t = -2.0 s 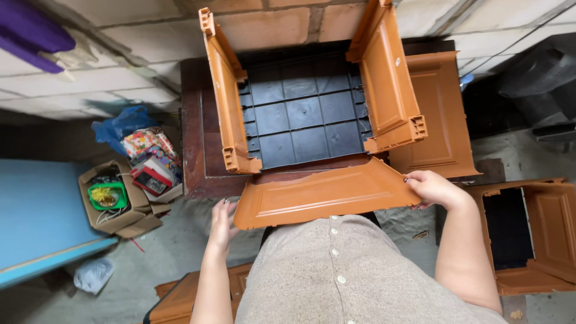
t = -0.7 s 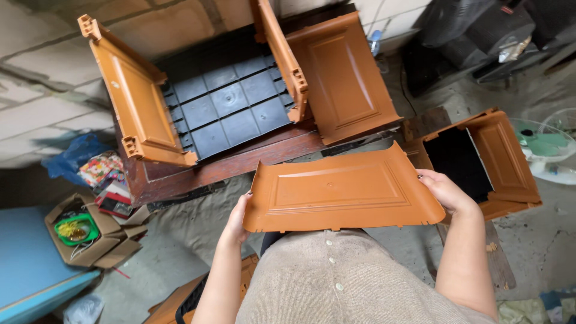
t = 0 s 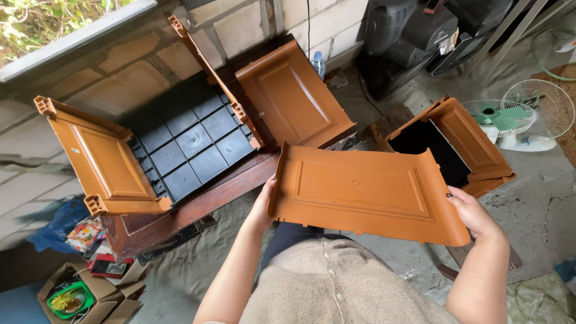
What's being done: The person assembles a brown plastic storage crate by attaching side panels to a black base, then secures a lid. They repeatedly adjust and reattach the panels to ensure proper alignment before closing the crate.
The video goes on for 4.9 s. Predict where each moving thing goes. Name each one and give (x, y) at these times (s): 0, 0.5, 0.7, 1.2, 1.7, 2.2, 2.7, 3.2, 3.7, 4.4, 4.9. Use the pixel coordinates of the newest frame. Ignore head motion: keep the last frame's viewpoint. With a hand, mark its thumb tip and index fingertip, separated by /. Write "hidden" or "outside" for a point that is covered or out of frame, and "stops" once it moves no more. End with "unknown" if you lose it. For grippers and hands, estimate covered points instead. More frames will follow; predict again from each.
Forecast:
brown plastic panel with curved ends: (362, 191) (374, 150) (377, 133) (334, 95) (305, 90) (305, 96) (296, 104) (290, 108) (291, 111) (290, 108) (289, 107)
left hand: (273, 179)/(282, 171) (290, 126)/(300, 124) (285, 113)/(303, 114) (317, 109)/(312, 101) (291, 101)/(285, 93) (282, 112)/(277, 104) (282, 139)/(278, 139) (287, 149)/(279, 148) (296, 157)/(280, 151) (289, 151)/(282, 153) (289, 152)/(285, 155)
right hand: (449, 197)/(442, 188) (456, 159)/(450, 155) (460, 147)/(455, 141) (382, 131)/(381, 129) (375, 93)/(371, 88) (370, 87)/(360, 89) (353, 101)/(345, 100) (342, 105)/(339, 105) (341, 111)/(340, 105) (345, 118)/(346, 116) (346, 117)/(345, 118)

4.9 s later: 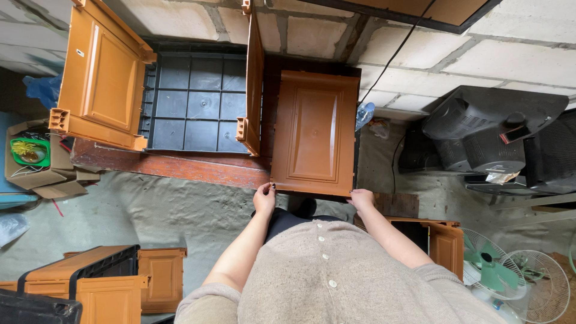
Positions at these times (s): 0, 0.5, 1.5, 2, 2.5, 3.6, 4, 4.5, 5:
brown plastic panel with curved ends: (316, 133) (303, 112) stops
black crate base with two brown side panels: (191, 99) (191, 99) (96, 67) (106, 63) (114, 60) (91, 46) (67, 39) (48, 37) (49, 42)
left hand: (275, 181)/(270, 179) (245, 192)/(246, 188) (47, 105)/(27, 86) (39, 90)/(30, 76) (45, 92)/(36, 80) (31, 82)/(35, 70) (30, 109)/(38, 101) (36, 126)/(44, 117) (51, 143)/(60, 136)
right hand: (349, 189)/(348, 188) (355, 182)/(364, 175) (229, 118)/(240, 108) (240, 118)/(244, 118) (238, 122)/(238, 122) (198, 108)/(205, 94) (158, 85)/(150, 56) (108, 62)/(87, 27) (84, 78)/(65, 43)

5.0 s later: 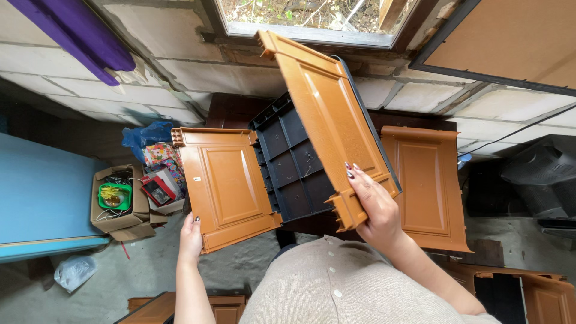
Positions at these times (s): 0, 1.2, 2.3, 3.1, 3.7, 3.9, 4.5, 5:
black crate base with two brown side panels: (284, 153) (292, 154) (316, 156) (338, 165) (342, 161) (339, 161) (336, 154) (331, 154)
left hand: (198, 218)/(202, 209) (258, 224)/(257, 217) (233, 192)/(234, 185) (253, 170)/(247, 141) (292, 143)/(290, 102) (352, 119)/(360, 87) (399, 99)/(397, 86) (399, 102)/(395, 89)
right hand: (348, 201)/(351, 174) (328, 217)/(309, 204) (406, 186)/(392, 173) (420, 202)/(412, 181) (462, 165)/(453, 151) (440, 139)/(430, 131) (432, 124)/(421, 121) (431, 131)/(421, 123)

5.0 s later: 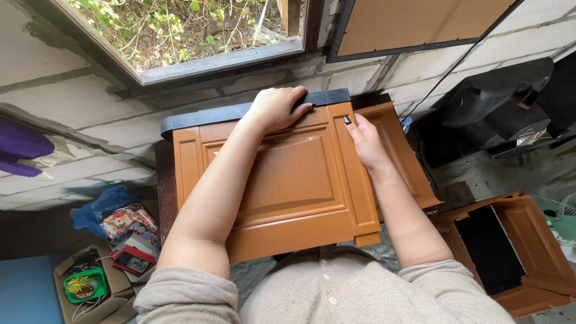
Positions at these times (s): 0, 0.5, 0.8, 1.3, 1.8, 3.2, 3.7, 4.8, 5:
black crate base with two brown side panels: (272, 176) (272, 176) (273, 177) (272, 178) (271, 180) (275, 182) (268, 178) (271, 162) (270, 158)
left hand: (309, 106)/(302, 95) (308, 104)/(300, 94) (308, 104)/(300, 92) (308, 106)/(303, 93) (307, 108)/(303, 96) (217, 137)/(202, 130) (194, 152)/(180, 154) (200, 190)/(187, 192) (208, 197)/(192, 193)
right hand: (347, 119)/(337, 115) (344, 117)/(335, 113) (345, 117)/(336, 114) (346, 120)/(336, 116) (345, 123)/(335, 119) (348, 148)/(347, 133) (369, 138)/(372, 125) (333, 174)/(328, 178) (334, 161)/(325, 163)

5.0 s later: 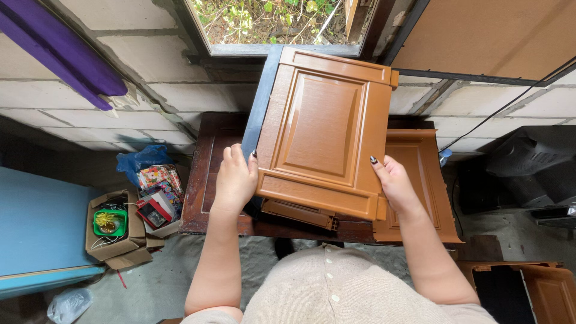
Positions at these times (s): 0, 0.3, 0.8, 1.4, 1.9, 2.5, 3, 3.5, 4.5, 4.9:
left hand: (253, 156)/(241, 149) (261, 165)/(244, 140) (262, 166)/(258, 139) (261, 167)/(255, 140) (261, 167)/(255, 140) (260, 168)/(254, 141) (258, 168)/(254, 141) (259, 168)/(254, 141) (256, 198)/(240, 181) (256, 200)/(245, 190)
right hand: (374, 160)/(365, 160) (373, 149)/(369, 147) (306, 206)/(289, 176) (314, 193)/(284, 179) (312, 194)/(285, 179) (313, 195)/(284, 180) (316, 195)/(285, 181) (321, 195)/(288, 181) (327, 208)/(308, 180) (309, 199)/(282, 183)

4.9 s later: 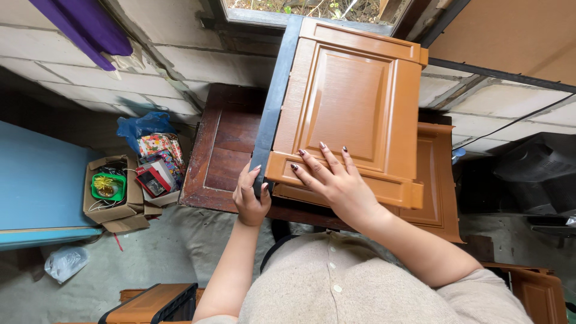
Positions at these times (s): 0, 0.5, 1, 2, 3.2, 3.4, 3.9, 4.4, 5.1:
black crate base with two brown side panels: (340, 119) (337, 119) (338, 117) (327, 131) (333, 133) (332, 129) (328, 129) (334, 138) (337, 143)
left hand: (268, 180)/(256, 168) (268, 181)/(258, 171) (267, 182)/(257, 171) (234, 170)/(227, 158) (282, 170)/(265, 142) (277, 163)/(264, 136) (265, 150)/(261, 123) (264, 146)/(264, 122) (257, 132)/(256, 111)
right hand: (323, 185)/(296, 165) (322, 185)/(297, 167) (321, 183)/(295, 166) (362, 158)/(357, 132) (429, 97)/(423, 86) (434, 103)/(429, 90) (440, 131)/(439, 112) (446, 156)/(447, 134) (443, 181)/(447, 158)

